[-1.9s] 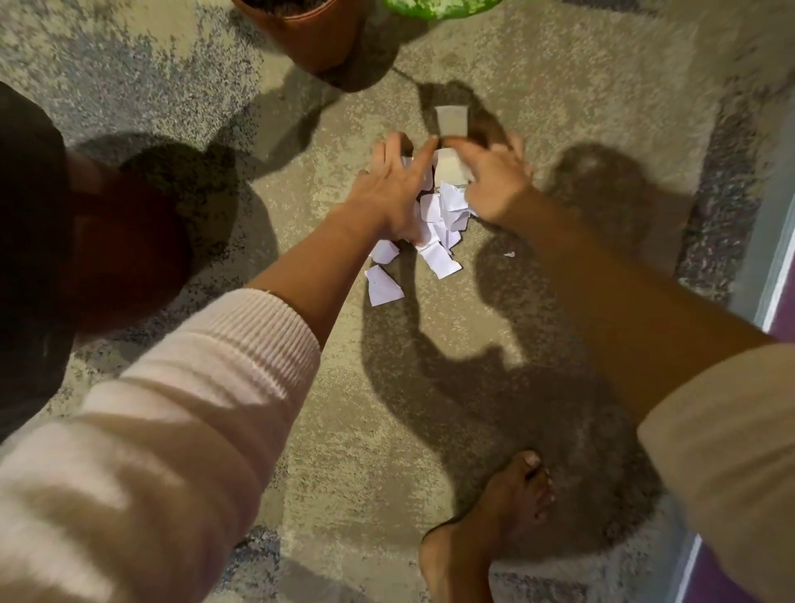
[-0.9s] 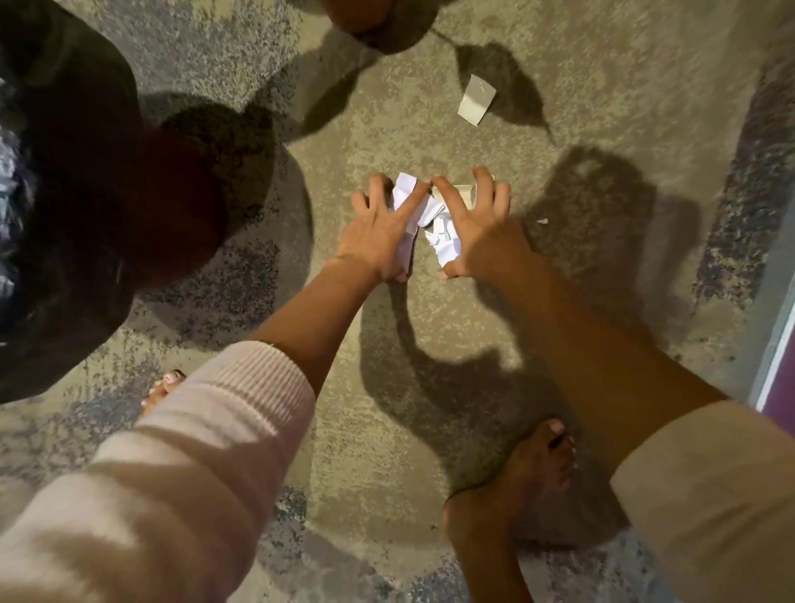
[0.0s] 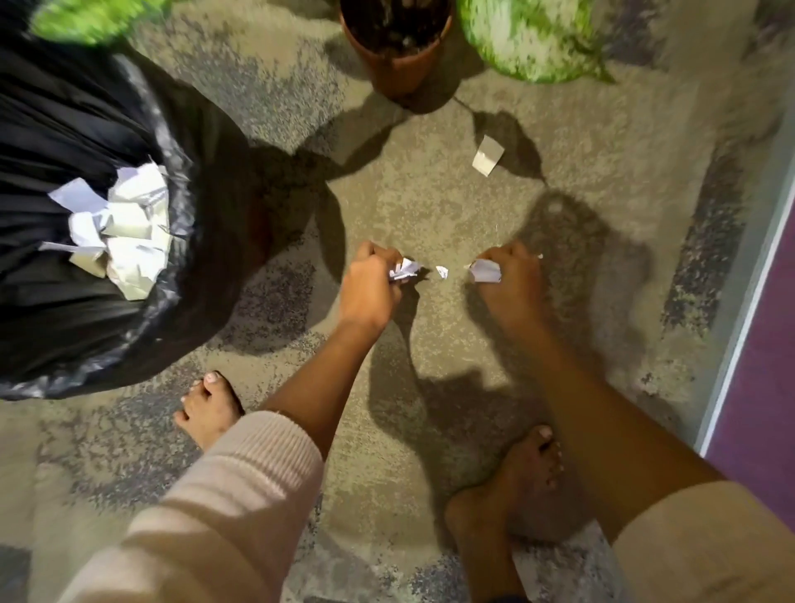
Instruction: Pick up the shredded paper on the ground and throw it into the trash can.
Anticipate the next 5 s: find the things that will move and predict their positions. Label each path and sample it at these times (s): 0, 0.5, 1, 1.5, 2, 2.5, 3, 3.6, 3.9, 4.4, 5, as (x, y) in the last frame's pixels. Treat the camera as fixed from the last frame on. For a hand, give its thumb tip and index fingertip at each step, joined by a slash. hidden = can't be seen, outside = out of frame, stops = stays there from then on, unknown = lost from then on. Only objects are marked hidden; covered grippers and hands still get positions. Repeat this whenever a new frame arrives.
bunch of shredded white paper: (443, 270) (402, 253) (129, 225) stops
small white paper scraps: hidden (504, 280) (504, 280) (504, 280) (504, 280) (504, 280) (504, 280) (495, 273) (523, 271) (527, 266) (535, 245)
tiny paper scrap: hidden hidden (440, 270) (440, 270) (440, 270) (440, 270) (443, 268) (488, 241) (498, 234) hidden hidden
left hand: (394, 281)/(400, 270) (348, 264)/(352, 244) outside (11, 257)/outside (183, 176)/(163, 115) (452, 268)/(451, 248) (445, 272)/(440, 258) (492, 238)/(481, 236) (500, 228)/(487, 218) (495, 219)/(496, 216) (486, 174)/(483, 152)
right hand: (481, 276)/(477, 260) (392, 241)/(389, 218) outside (7, 246)/outside (228, 181)/(209, 110) (507, 276)/(515, 248) (502, 295)/(528, 245) (520, 272)/(506, 253) (533, 268)/(535, 256) (546, 265)/(545, 252) (552, 243)/(553, 230)

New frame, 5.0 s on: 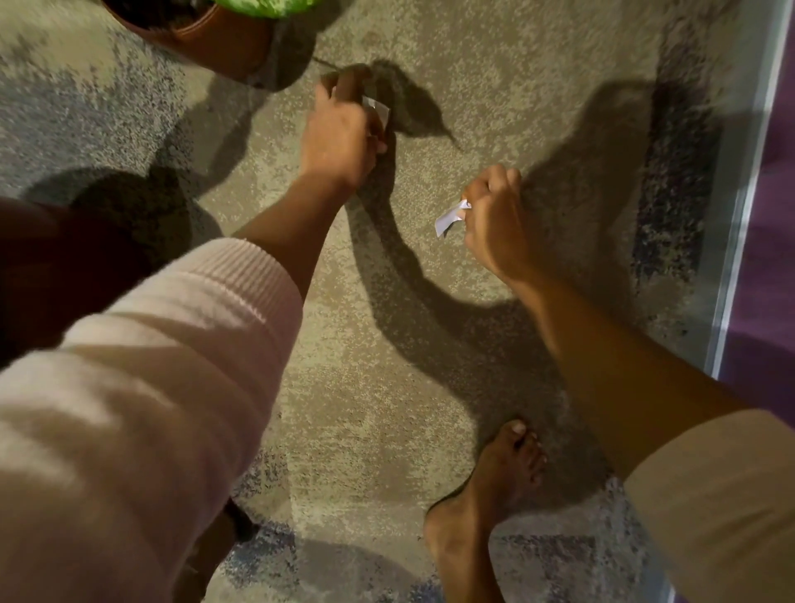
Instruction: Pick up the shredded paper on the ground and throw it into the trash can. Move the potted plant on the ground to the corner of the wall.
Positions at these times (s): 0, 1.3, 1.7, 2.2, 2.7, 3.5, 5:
beige rectangular paper scrap: (374, 114) (39, 201) outside hidden hidden hidden hidden
small white paper scraps: (452, 218) (79, 237) outside hidden hidden hidden hidden
potted plant with variegated leaves: (193, 22) (193, 22) (193, 22) (193, 22) (193, 22) (193, 22) outside
left hand: (373, 144)/(365, 117) (22, 231)/(37, 239) outside outside outside outside outside
right hand: (473, 211)/(471, 194) (68, 227)/(32, 235) outside outside outside outside outside

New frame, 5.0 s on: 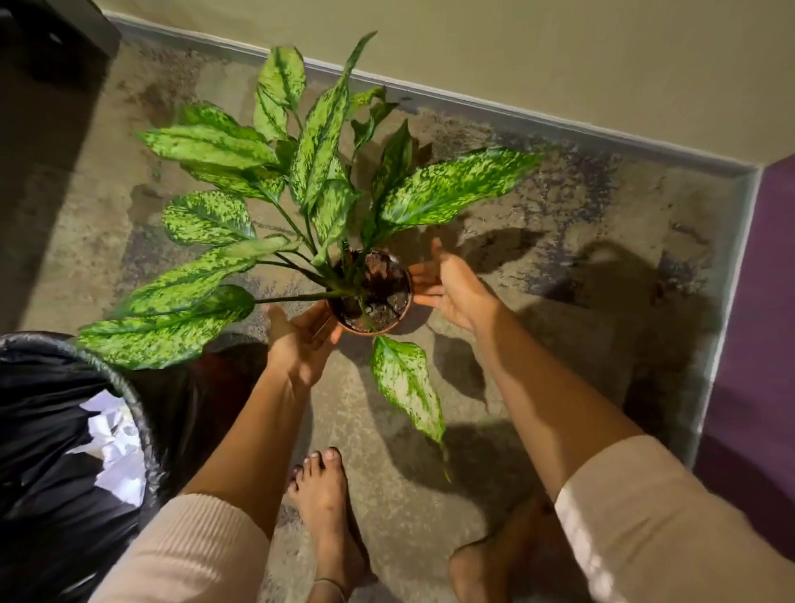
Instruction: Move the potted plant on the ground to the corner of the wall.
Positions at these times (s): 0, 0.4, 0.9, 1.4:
potted plant with variegated leaves: (364, 280) (466, 273) (636, 247) (669, 252)
left hand: (276, 302)/(337, 306) (377, 268)/(435, 288) (554, 215)/(589, 254) (602, 258)/(604, 266)
right hand: (436, 240)/(408, 274) (559, 257)/(514, 277) (741, 245)/(670, 256) (776, 239)/(700, 256)

